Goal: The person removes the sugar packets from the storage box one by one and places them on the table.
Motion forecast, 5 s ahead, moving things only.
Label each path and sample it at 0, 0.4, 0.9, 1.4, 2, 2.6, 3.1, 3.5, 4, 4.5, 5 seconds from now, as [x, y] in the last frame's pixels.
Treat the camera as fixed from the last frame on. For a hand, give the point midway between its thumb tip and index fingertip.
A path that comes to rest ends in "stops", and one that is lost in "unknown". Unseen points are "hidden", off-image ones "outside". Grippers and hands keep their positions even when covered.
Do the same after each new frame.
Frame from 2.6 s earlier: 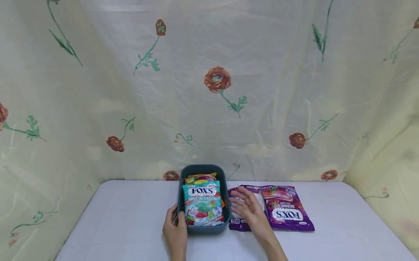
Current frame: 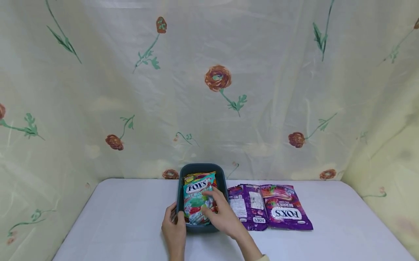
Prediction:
teal Fox's Mint Blossom candy bag: [199, 199] [200, 199] [202, 197] [207, 196] [213, 201] [226, 209] [231, 213] [236, 218] [242, 224] [248, 229] [255, 236]
right hand: [211, 195] [212, 193] [215, 190] [225, 188] [232, 194] [246, 201] [251, 204] [257, 209] [262, 213] [269, 218] [275, 225]

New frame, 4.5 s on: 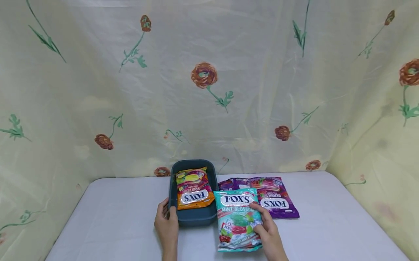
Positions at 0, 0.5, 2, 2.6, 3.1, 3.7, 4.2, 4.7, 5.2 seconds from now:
teal Fox's Mint Blossom candy bag: [238, 220] [246, 227] [245, 236] [244, 235] [244, 234] [244, 234] [241, 231] stops
right hand: [258, 210] [263, 215] [262, 225] [260, 227] [260, 226] [265, 221] [261, 201] [237, 191] [229, 190]

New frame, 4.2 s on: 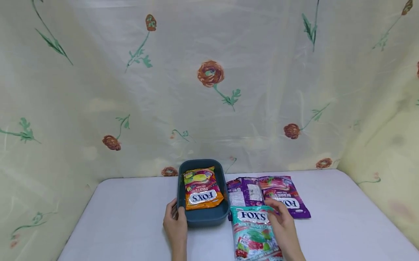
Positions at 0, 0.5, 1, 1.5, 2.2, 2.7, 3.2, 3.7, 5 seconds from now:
right hand: [271, 201] [246, 191] [238, 190] [231, 185] [219, 181] [214, 182] [213, 182] [212, 180] [210, 185]

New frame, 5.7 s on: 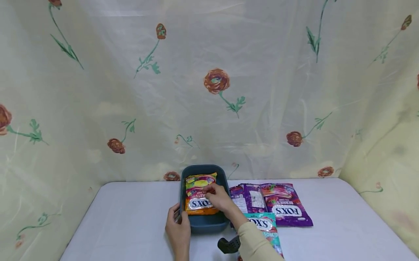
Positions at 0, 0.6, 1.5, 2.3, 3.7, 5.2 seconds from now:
orange Fox's Fruits candy bag: [202, 194] [201, 195] [200, 193] [203, 187] [216, 189] [231, 195]
right hand: [213, 188] [214, 186] [216, 181] [219, 176] [233, 178] [251, 184]

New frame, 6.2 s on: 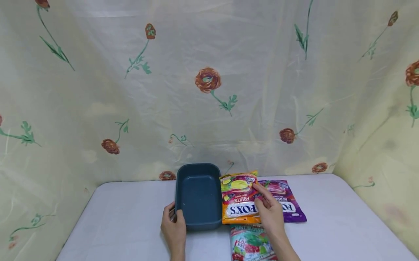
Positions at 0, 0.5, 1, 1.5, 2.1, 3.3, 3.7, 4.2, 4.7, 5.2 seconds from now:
orange Fox's Fruits candy bag: [240, 198] [247, 201] [256, 208] [263, 215] [268, 220] [284, 231] [287, 233] [290, 237] [295, 240] [294, 241]
right hand: [260, 186] [266, 189] [275, 195] [282, 200] [288, 207] [302, 217] [306, 220] [310, 223] [313, 226] [313, 227]

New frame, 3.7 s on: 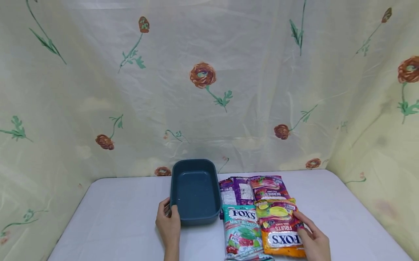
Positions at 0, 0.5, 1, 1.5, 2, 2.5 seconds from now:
orange Fox's Fruits candy bag: [281, 228] [284, 231] [288, 234] stops
right hand: [299, 215] [303, 218] stops

